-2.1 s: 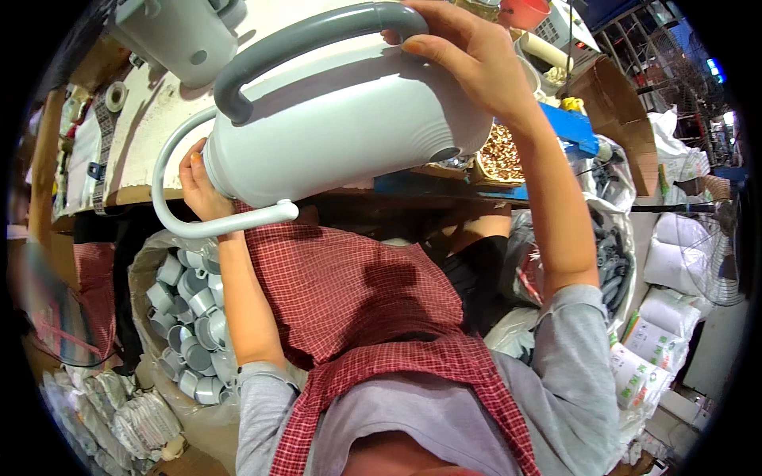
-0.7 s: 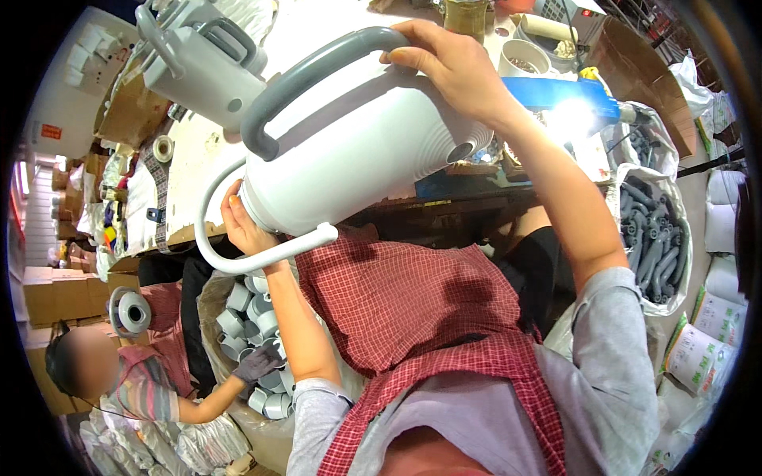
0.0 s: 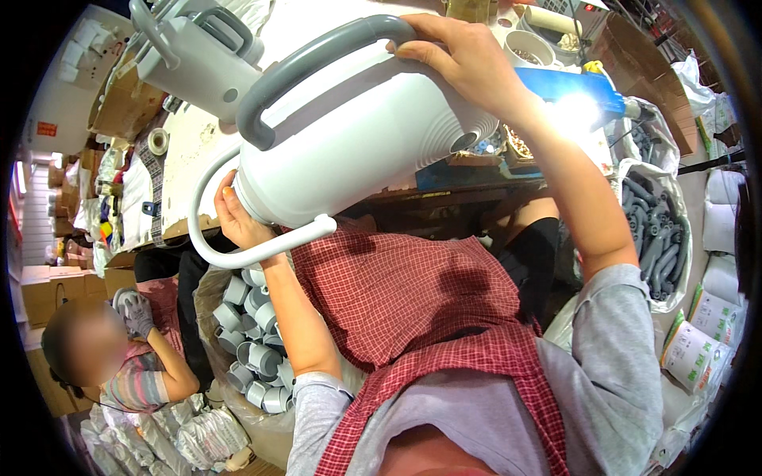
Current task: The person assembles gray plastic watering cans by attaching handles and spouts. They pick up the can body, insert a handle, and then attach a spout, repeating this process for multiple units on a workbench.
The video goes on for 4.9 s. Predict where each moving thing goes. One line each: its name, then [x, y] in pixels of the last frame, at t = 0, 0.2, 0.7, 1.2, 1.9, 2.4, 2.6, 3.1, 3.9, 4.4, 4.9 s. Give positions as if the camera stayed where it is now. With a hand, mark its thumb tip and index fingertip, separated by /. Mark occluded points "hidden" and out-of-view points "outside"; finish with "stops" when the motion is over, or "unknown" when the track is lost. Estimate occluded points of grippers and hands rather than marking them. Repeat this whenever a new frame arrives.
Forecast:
left hand: [226, 191]/[234, 175] [223, 194]/[231, 177] [221, 190]/[230, 172] [222, 184]/[232, 166] [225, 179]/[237, 162] stops
right hand: [403, 48]/[397, 29] [405, 48]/[397, 29] [408, 39]/[399, 20] [415, 36]/[410, 20] [409, 48]/[402, 21] [411, 43]/[404, 23] [411, 38]/[402, 16] [406, 28]/[386, 9] [414, 33]/[393, 9] [413, 29]/[393, 7] [409, 28]/[389, 7]

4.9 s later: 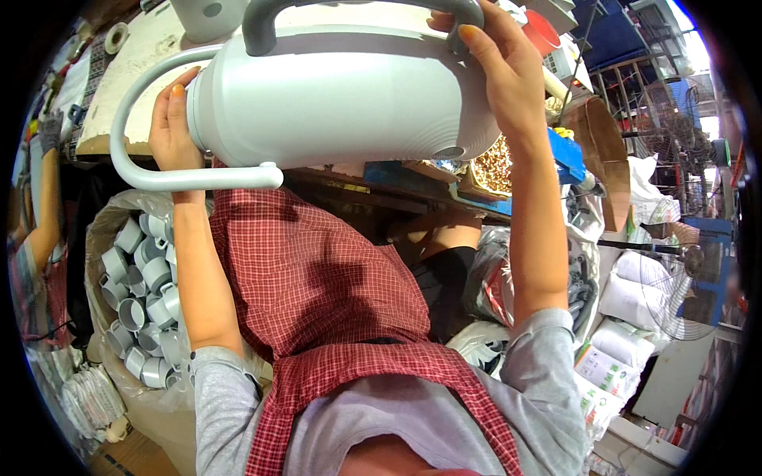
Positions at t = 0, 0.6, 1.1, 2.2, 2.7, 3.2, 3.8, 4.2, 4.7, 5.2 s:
gray plastic can body with dark handle: [339, 98] [345, 96] [340, 97] [341, 97] [335, 101] [339, 106] [231, 70] [231, 136] [244, 177] [258, 192]
left hand: [176, 90]/[194, 73] [181, 92]/[199, 78] [179, 95]/[197, 81] [183, 90]/[204, 73] [184, 102]/[202, 91] [191, 104]/[205, 91] [181, 81]/[186, 64] [112, 184]/[113, 167] [126, 243]/[129, 225] [133, 243]/[137, 226]
right hand: [466, 28]/[457, 0] [465, 30]/outside [460, 31]/outside [459, 38]/[458, 9] [467, 55]/[472, 25] [458, 61]/[465, 32] [507, 366]/[522, 360] [494, 396]/[506, 393] [518, 369]/[531, 366] [539, 337]/[554, 319]

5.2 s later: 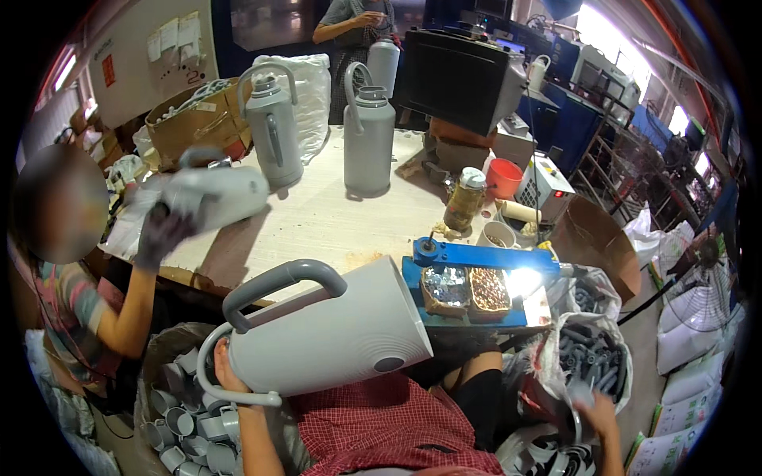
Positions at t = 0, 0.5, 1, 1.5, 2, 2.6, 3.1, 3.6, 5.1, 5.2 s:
gray plastic can body with dark handle: [327, 333] [340, 340] [329, 337] [291, 358] [197, 221] [215, 215] stops
gray plastic can body: [369, 145] [369, 145] [369, 145] [369, 145] [369, 145] [346, 159] [361, 384] [372, 391] [363, 386] [363, 386]
round gray base cap: [581, 393] [462, 316] [451, 314] [407, 312] [297, 284] [239, 268] hidden hidden hidden hidden
left hand: [223, 348]/[228, 338] [234, 360]/[242, 352] [202, 363]/[208, 349] [180, 440]/[167, 423] [94, 137]/[100, 119] [189, 136]/[184, 127] [266, 278]/[283, 290] [315, 310]/[315, 311] [314, 322]/[304, 327] [314, 322]/[303, 328]
right hand: [576, 409]/[587, 392] [452, 379]/[474, 324] [442, 383]/[459, 320] [382, 274]/[368, 291] [310, 170]/[319, 160] [354, 74]/[358, 79] [306, 257]/[305, 235] [487, 284]/[487, 281] [432, 234]/[430, 228] [435, 234]/[433, 228]

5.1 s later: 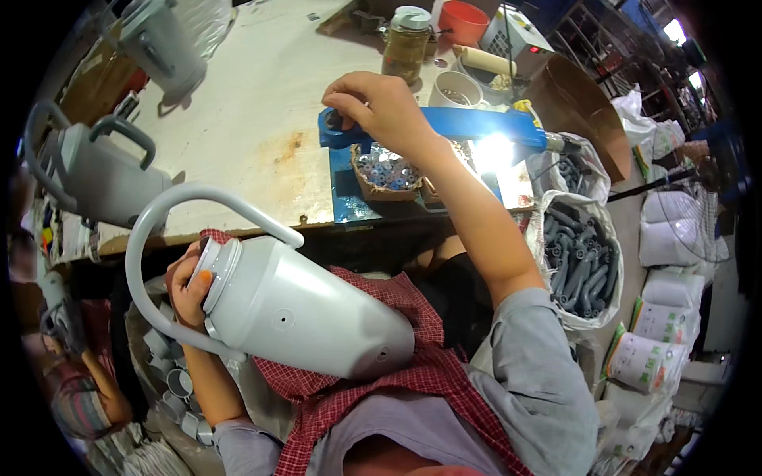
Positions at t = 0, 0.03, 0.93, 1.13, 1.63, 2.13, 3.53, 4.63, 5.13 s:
gray plastic can body: [307, 312] [307, 312] [232, 250] [238, 240] [245, 214] [374, 135] [370, 118] [401, 119] [384, 123]
dark gray side handle: hidden hidden hidden hidden hidden hidden hidden [447, 53] [368, 73]
small copper rivet: [335, 114] [334, 115] [343, 100] [343, 100] [343, 100] hidden hidden hidden hidden
left hand: [208, 277]/[209, 277] [208, 277]/[209, 278] [132, 324]/[142, 300] [135, 308]/[145, 287] [136, 286]/[148, 266] [241, 178]/[246, 164] [239, 159]/[251, 147] [307, 153]/[306, 144] [309, 153]/[306, 141]
right hand: [336, 102]/[334, 95] [340, 101]/[338, 93] [418, 174]/[413, 169] [396, 134]/[388, 124] [362, 113]/[358, 81] [500, 151]/[504, 135] [555, 218]/[554, 214] [462, 75]/[429, 22] [366, 87]/[347, 60]

